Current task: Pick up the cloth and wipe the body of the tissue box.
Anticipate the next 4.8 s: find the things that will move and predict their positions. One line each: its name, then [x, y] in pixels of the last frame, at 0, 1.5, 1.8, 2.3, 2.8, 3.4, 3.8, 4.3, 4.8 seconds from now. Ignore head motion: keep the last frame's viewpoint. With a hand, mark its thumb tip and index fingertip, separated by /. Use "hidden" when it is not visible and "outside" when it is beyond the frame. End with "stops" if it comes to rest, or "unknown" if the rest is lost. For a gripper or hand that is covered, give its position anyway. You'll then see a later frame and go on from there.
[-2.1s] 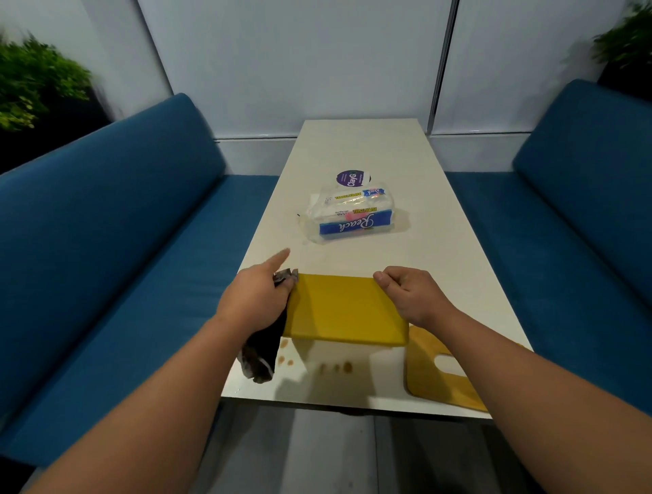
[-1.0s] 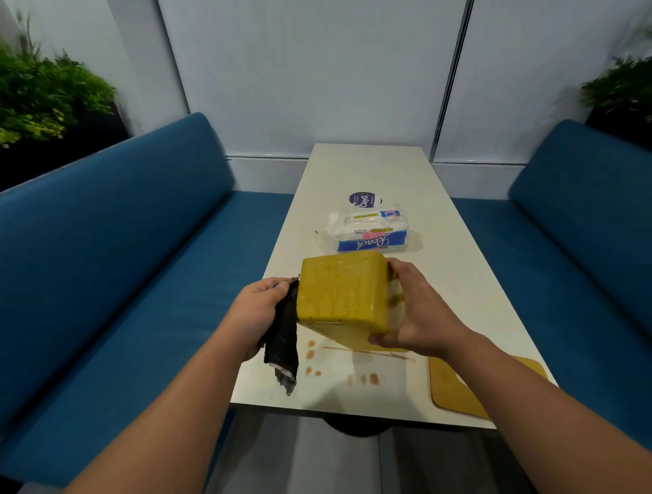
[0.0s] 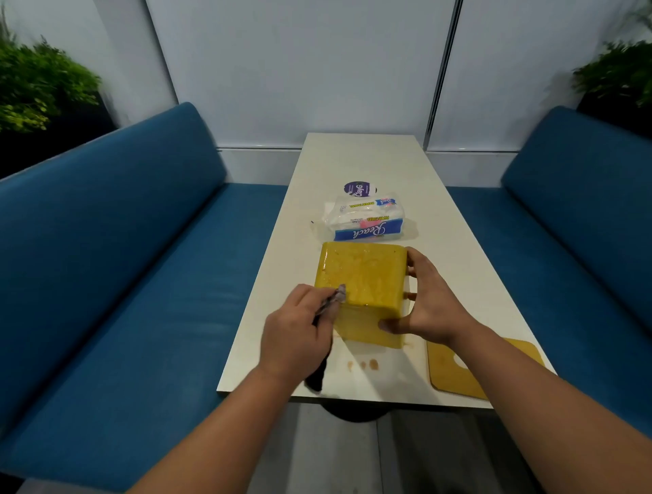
yellow tissue box body: [364, 289] [369, 272] [365, 260] [370, 285] [372, 291] [373, 296] [374, 297] [377, 299] [381, 297]
black and grey cloth: [320, 356] [385, 273] [358, 359] [327, 340] [306, 341] [303, 310] [304, 316] [301, 333] [295, 295]
left hand: [339, 298]/[337, 291] [385, 272]/[385, 267] [399, 274]/[398, 272] [321, 266]/[330, 271] [331, 278]/[334, 276] [337, 247]/[340, 243] [338, 254]/[339, 250] [357, 257]/[353, 256] [362, 246]/[364, 236]
right hand: [376, 327]/[396, 250] [378, 290]/[403, 223] [377, 300]/[399, 231] [378, 316]/[405, 247] [385, 322]/[401, 248] [390, 332]/[402, 255] [391, 334]/[402, 256] [393, 335]/[403, 256] [398, 334]/[407, 256]

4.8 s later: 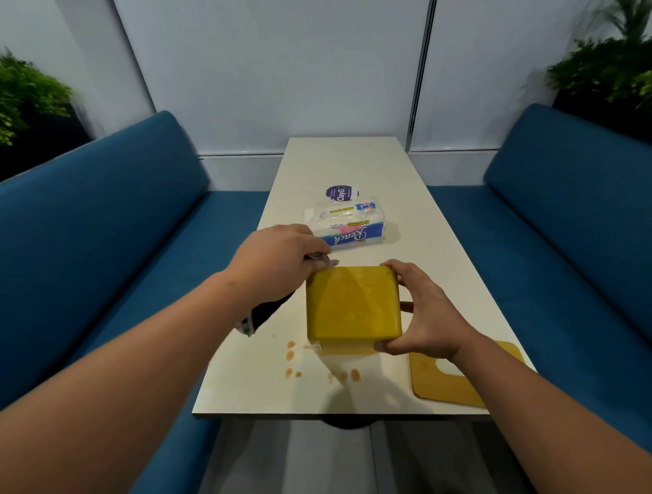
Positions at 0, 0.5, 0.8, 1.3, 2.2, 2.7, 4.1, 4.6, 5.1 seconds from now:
yellow tissue box body: [354, 308] [351, 313] [348, 309] [350, 311] [357, 303] [360, 304] [360, 302] [362, 304] [356, 292]
black and grey cloth: [265, 311] [311, 301] [293, 294] [330, 291] [269, 352] [280, 344] [317, 299] [314, 344] [374, 310]
left hand: [332, 256]/[335, 246] [378, 264]/[374, 258] [367, 266]/[362, 261] [398, 264]/[380, 260] [349, 292]/[357, 290] [358, 290]/[365, 285] [351, 292]/[339, 268] [347, 279]/[362, 257] [365, 313]/[388, 310]

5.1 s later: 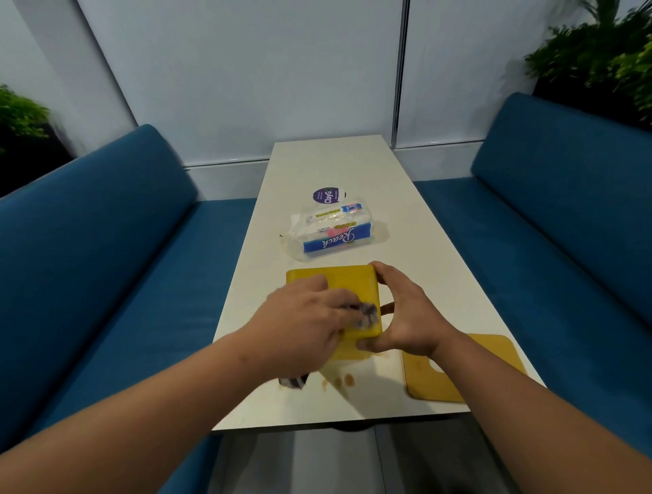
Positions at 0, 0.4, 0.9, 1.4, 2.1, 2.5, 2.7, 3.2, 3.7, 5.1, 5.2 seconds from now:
yellow tissue box body: [340, 297] [332, 296] [334, 321] [337, 300] [346, 306] [341, 306] [342, 307] [328, 303] [336, 316] [334, 309] [326, 304]
black and grey cloth: [357, 316] [302, 365] [299, 327] [317, 298] [317, 353] [303, 344] [300, 347] [276, 355] [296, 387] [385, 325] [390, 311]
left hand: [347, 320]/[371, 315] [364, 324]/[388, 327] [350, 279]/[374, 270] [305, 324]/[319, 302] [320, 280]/[331, 255] [295, 280]/[306, 258] [286, 283]/[295, 257] [254, 301]/[266, 268] [271, 340]/[281, 310] [386, 338]/[398, 330] [386, 323]/[398, 315]
right hand: [356, 345]/[365, 263] [350, 349]/[358, 267] [349, 342]/[353, 264] [348, 333]/[360, 257] [352, 342]/[364, 264] [354, 340]/[366, 263] [355, 343]/[360, 254] [351, 331]/[341, 242] [373, 362]/[388, 275] [387, 367]/[393, 287] [383, 360]/[390, 285]

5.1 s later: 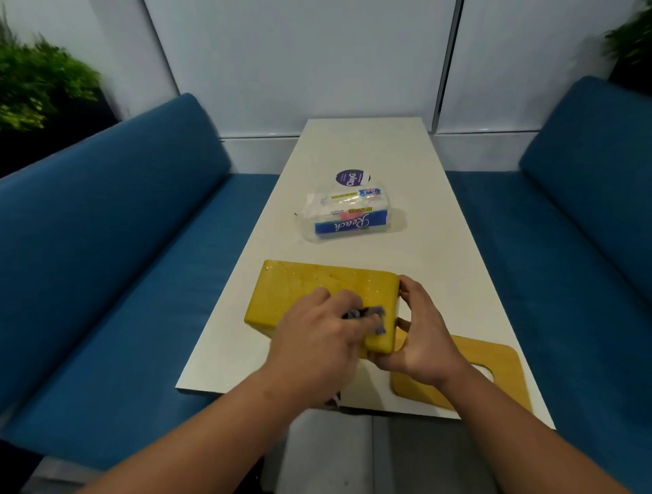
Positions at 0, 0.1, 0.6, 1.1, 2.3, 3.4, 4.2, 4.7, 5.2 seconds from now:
yellow tissue box body: [321, 293] [314, 288] [313, 289] [301, 294] [337, 283] [357, 285] [352, 282] [357, 285] [353, 290]
black and grey cloth: [365, 317] [371, 303] [371, 304] [368, 281] [378, 304] [302, 343] [324, 360] [299, 341] [280, 337]
left hand: [361, 330]/[378, 325] [363, 315]/[382, 309] [367, 314]/[385, 309] [373, 295]/[387, 283] [374, 324]/[387, 308] [302, 280]/[312, 272] [331, 293]/[343, 283] [296, 277]/[306, 266] [276, 272]/[286, 265]
right hand: [365, 359]/[387, 279] [362, 352]/[384, 276] [361, 349]/[383, 279] [356, 351]/[378, 276] [371, 339]/[400, 273] [379, 333]/[412, 265] [378, 332]/[410, 264] [381, 333]/[412, 264] [382, 337]/[410, 267]

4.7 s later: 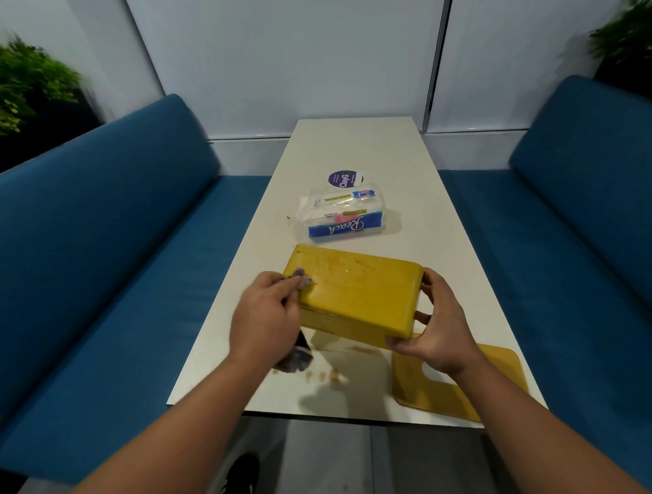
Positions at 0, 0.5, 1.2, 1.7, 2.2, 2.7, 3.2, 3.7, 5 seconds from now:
yellow tissue box body: [356, 292] [351, 298] [340, 310] [338, 307] [342, 308] [337, 321] [329, 333] [335, 320] [349, 324]
black and grey cloth: [296, 353] [276, 349] [271, 357] [265, 336] [277, 294] [304, 286] [326, 305] [307, 284] [287, 315]
left hand: [291, 287]/[302, 274] [271, 281]/[281, 273] [271, 299]/[269, 286] [273, 279]/[281, 265] [278, 287]/[295, 276] [296, 290]/[317, 284] [352, 289]/[381, 280] [300, 290]/[332, 286] [283, 333]/[301, 318]
right hand: [381, 342]/[412, 270] [384, 348]/[410, 272] [373, 359]/[390, 279] [377, 356]/[390, 275] [380, 357]/[391, 275] [379, 362]/[382, 278] [367, 366]/[365, 280] [377, 360]/[380, 277] [390, 364]/[392, 287]

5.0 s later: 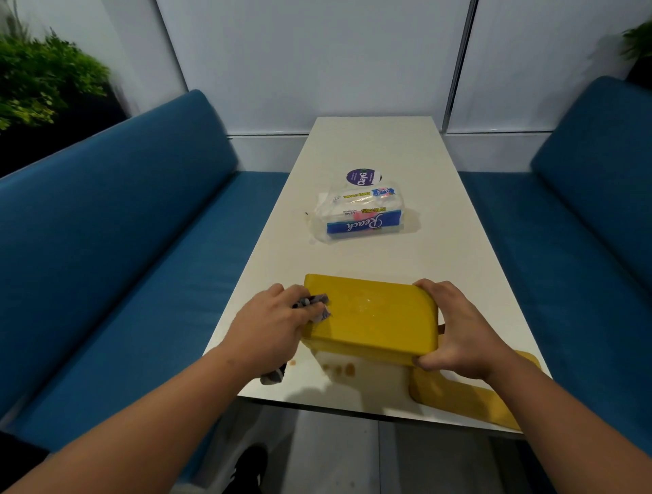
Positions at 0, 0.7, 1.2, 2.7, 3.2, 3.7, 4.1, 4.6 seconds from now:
yellow tissue box body: [369, 319] [375, 316] [377, 320] [383, 323] [379, 322] [379, 321] [358, 314] [363, 313]
black and grey cloth: [308, 308] [310, 300] [356, 318] [364, 358] [333, 355] [343, 360] [423, 321] [409, 342]
left hand: [303, 325]/[321, 312] [306, 311]/[321, 295] [344, 338]/[364, 328] [374, 301]/[384, 283] [336, 292]/[346, 278] [346, 299]/[358, 284] [429, 340]/[435, 320] [404, 360]/[419, 351]
right hand: [410, 361]/[414, 284] [416, 360]/[419, 280] [414, 363]/[418, 285] [411, 364]/[417, 285] [410, 364]/[415, 287] [409, 364]/[415, 285] [412, 348]/[413, 283] [409, 358]/[413, 282]

